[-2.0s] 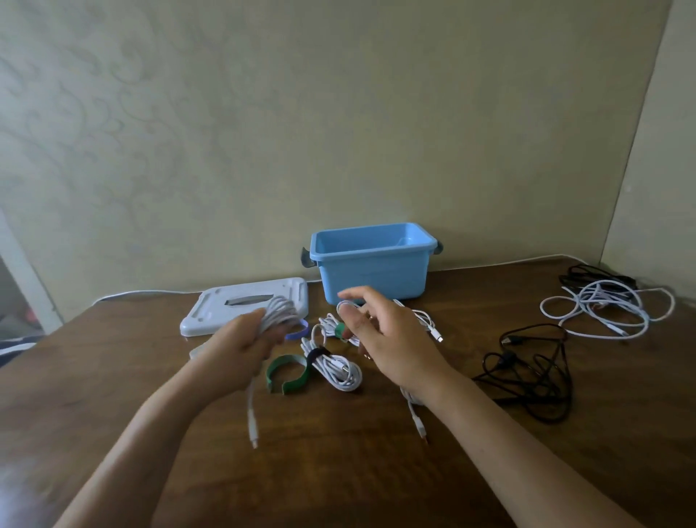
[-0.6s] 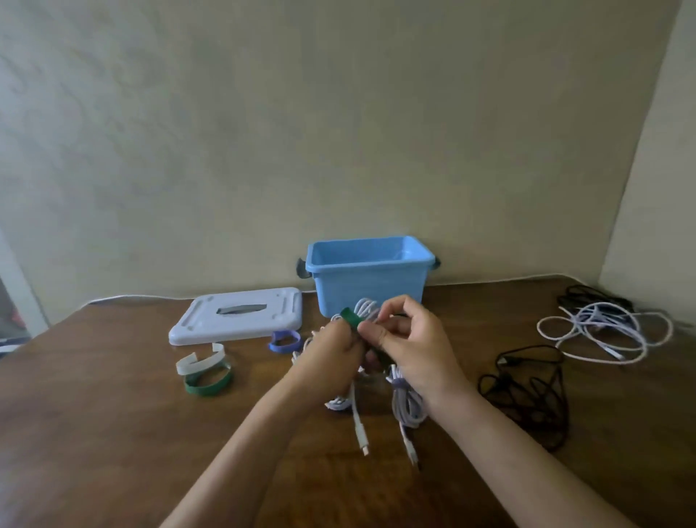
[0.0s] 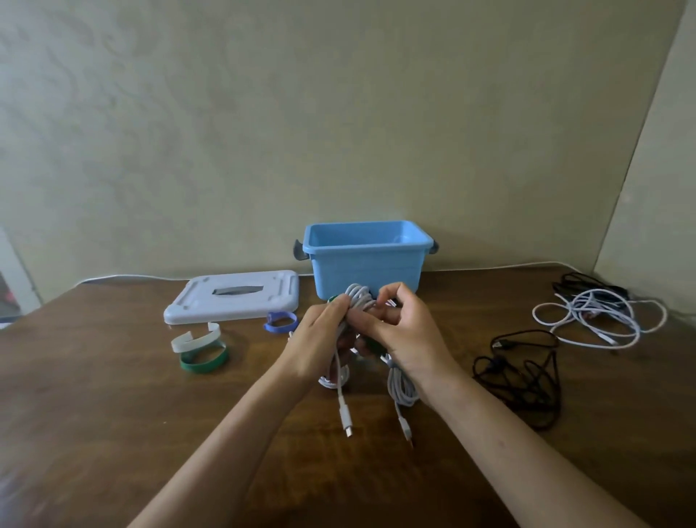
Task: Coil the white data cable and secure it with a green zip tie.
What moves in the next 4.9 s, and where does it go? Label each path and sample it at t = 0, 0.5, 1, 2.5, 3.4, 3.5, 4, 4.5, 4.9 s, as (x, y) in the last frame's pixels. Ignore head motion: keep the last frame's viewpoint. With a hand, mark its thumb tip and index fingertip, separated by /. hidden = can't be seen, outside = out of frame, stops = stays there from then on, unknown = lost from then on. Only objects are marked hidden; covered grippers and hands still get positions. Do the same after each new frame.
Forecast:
white data cable: (355, 305) (352, 305) (371, 326) (378, 370) (342, 351) (342, 350) (356, 336) stops
green cable tie: (350, 318) (344, 317) (364, 341) (381, 357) (346, 345) (347, 344) (351, 336) (357, 332) (352, 326)
left hand: (345, 294)/(366, 324) (342, 285)/(349, 301) (362, 304)/(358, 327) (381, 345)/(376, 343) (346, 330)/(355, 341) (348, 326)/(358, 341) (352, 315)/(353, 336) (352, 318)/(355, 338) (350, 315)/(353, 328)
right hand: (346, 313)/(373, 304) (351, 334)/(346, 321) (359, 355)/(349, 342) (376, 322)/(378, 320) (347, 360)/(351, 332) (349, 356)/(349, 331) (352, 344)/(356, 326) stops

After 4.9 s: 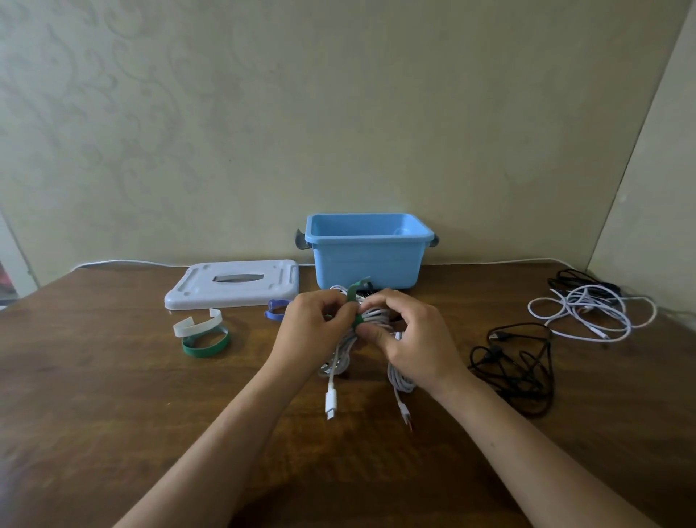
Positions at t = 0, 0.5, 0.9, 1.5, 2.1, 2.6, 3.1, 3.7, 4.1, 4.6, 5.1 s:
white data cable: (361, 323) (370, 321) (368, 326) (347, 331) (349, 332) (365, 327) (370, 324) (376, 321) (386, 316) (379, 316) (368, 312)
green cable tie: (356, 314) (368, 303) (370, 309) (354, 324) (356, 326) (357, 328) (361, 323) (365, 319) (374, 314) (370, 319) (365, 311)
left hand: (353, 304)/(356, 316) (362, 309)/(369, 316) (362, 314)/(366, 311) (349, 309)/(342, 316) (347, 315)/(346, 317) (349, 319)/(345, 329) (356, 318)/(353, 323) (360, 317)/(350, 329) (362, 305)/(351, 330) (365, 329)/(364, 324) (363, 320)/(352, 314)
right hand: (355, 327)/(358, 308) (363, 325)/(370, 313) (363, 323)/(371, 310) (351, 343)/(357, 309) (352, 336)/(357, 309) (355, 335)/(358, 315) (358, 332)/(356, 321) (358, 329)/(362, 328) (368, 319)/(376, 325) (376, 320)/(369, 316) (370, 307)/(364, 283)

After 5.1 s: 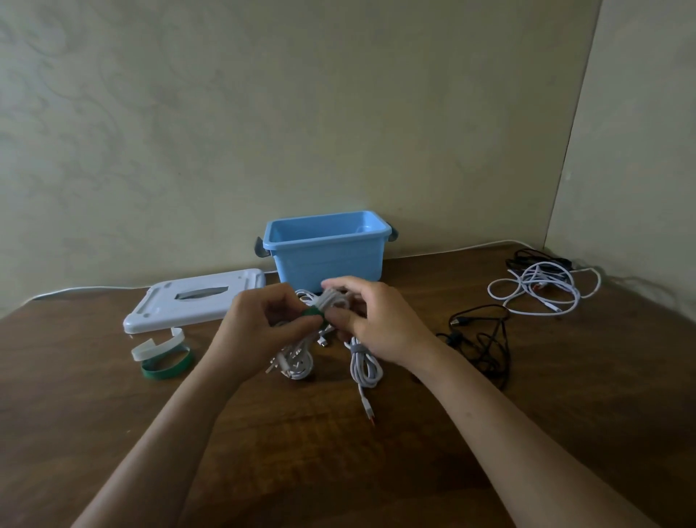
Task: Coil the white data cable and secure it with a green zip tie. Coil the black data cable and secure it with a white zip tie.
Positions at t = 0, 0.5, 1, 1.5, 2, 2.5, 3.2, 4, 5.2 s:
white data cable: (318, 314) (328, 301) (367, 264) (377, 272) (365, 279) stops
green cable tie: (314, 314) (324, 293) (364, 262) (381, 271) (382, 278) stops
white cable bundle with gray strap: (364, 360) (364, 360) (364, 360) (352, 352) (329, 348) (333, 344) (309, 353) stops
black data cable: (478, 345) (478, 345) (478, 345) (478, 345) (478, 345) (468, 361) (315, 307) (308, 320) (291, 326)
left hand: (318, 322)/(306, 318) (325, 301)/(318, 301) (313, 300)/(320, 293) (371, 379)/(381, 357) (342, 371)/(353, 356) (346, 348)/(356, 347) (293, 284)/(310, 281) (280, 324)/(298, 280) (319, 298)/(318, 306)
right hand: (323, 308)/(318, 285) (322, 299)/(326, 288) (364, 260)/(364, 272) (384, 266)/(388, 280) (394, 276)/(403, 289) (453, 354)/(447, 342) (337, 282)/(323, 256) (311, 315)/(309, 278) (308, 311)/(297, 320)

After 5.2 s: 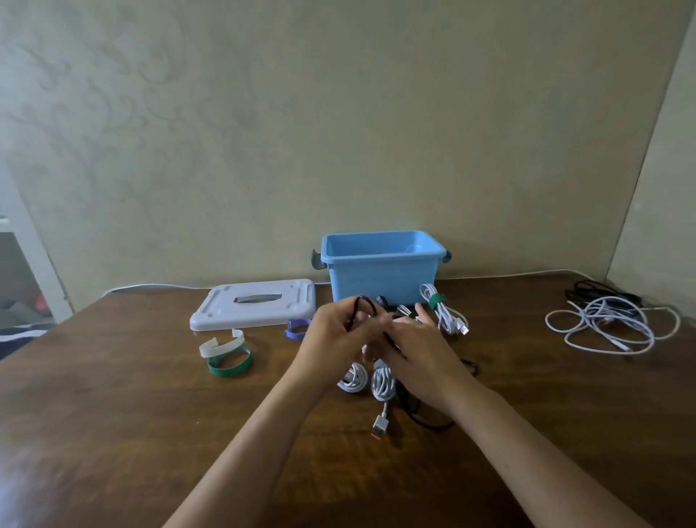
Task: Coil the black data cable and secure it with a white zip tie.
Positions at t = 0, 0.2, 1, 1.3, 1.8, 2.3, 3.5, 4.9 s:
black data cable: (386, 343) (375, 328) (406, 327) (382, 308) (385, 325) (373, 342) (353, 329) (395, 362)
left hand: (384, 316)/(381, 323) (325, 274)/(345, 303) (382, 317)/(375, 358) (343, 285)/(343, 320) (354, 294)/(355, 325) (387, 298)/(385, 330) (280, 264)/(310, 280) (341, 283)/(366, 314)
right hand: (369, 326)/(356, 334) (382, 330)/(386, 354) (407, 308)/(410, 315) (401, 331)/(398, 328) (389, 310)/(389, 323) (375, 320)/(371, 330) (444, 306)/(441, 318) (406, 322)/(395, 322)

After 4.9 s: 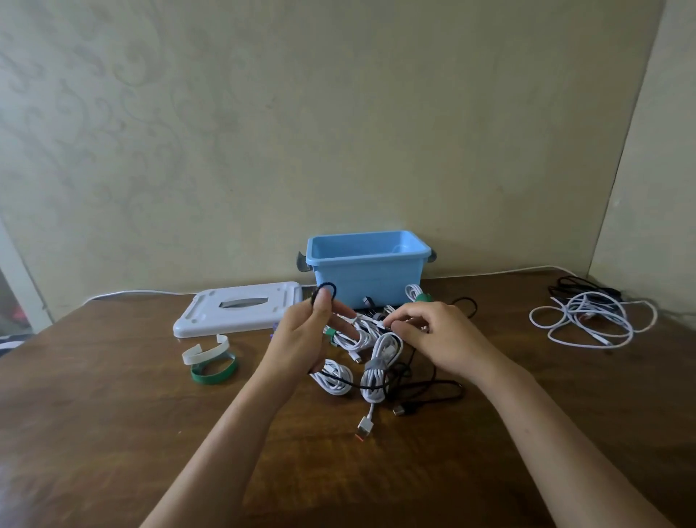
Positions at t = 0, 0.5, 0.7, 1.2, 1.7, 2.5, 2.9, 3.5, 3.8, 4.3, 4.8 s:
black data cable: (375, 365) (391, 370) (396, 370) (398, 370) (387, 371) (364, 361) (371, 336) (363, 301) (354, 314) (332, 327) (344, 328)
left hand: (324, 285)/(350, 316) (348, 305)/(357, 335) (359, 319)/(362, 346) (350, 309)/(359, 338) (362, 328)/(359, 360) (343, 300)/(359, 335) (368, 328)/(356, 364) (344, 299)/(345, 331) (362, 299)/(370, 326) (289, 266)/(312, 301) (285, 264)/(304, 307)
right hand: (391, 322)/(380, 323) (442, 350)/(417, 333) (443, 341)/(420, 329) (446, 346)/(435, 339) (395, 358)/(375, 354) (380, 359)/(372, 365) (371, 327)/(387, 342) (379, 301)/(373, 318) (347, 333)/(344, 331) (359, 349)/(358, 343) (390, 320)/(392, 332)

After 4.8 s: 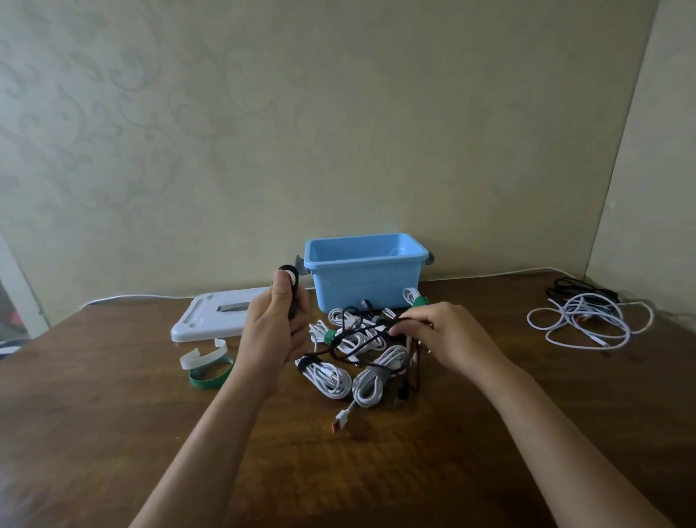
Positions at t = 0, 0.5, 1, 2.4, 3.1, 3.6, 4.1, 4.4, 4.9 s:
black data cable: (343, 332) (348, 327) (312, 335) (313, 344) (341, 328) (342, 329) (323, 341) (331, 345) (367, 323)
left hand: (282, 268)/(302, 311) (275, 264)/(300, 306) (287, 268)/(307, 310) (270, 263)/(294, 305) (278, 263)/(294, 307) (258, 262)/(278, 301) (308, 275)/(310, 323) (309, 277)/(345, 319) (355, 310)/(341, 357)
right hand: (388, 323)/(390, 335) (421, 314)/(420, 337) (326, 358)/(336, 340) (326, 347)/(330, 336) (434, 302)/(426, 308) (476, 304)/(466, 294) (326, 365)/(328, 373) (356, 344)/(375, 358) (377, 315)/(409, 335)

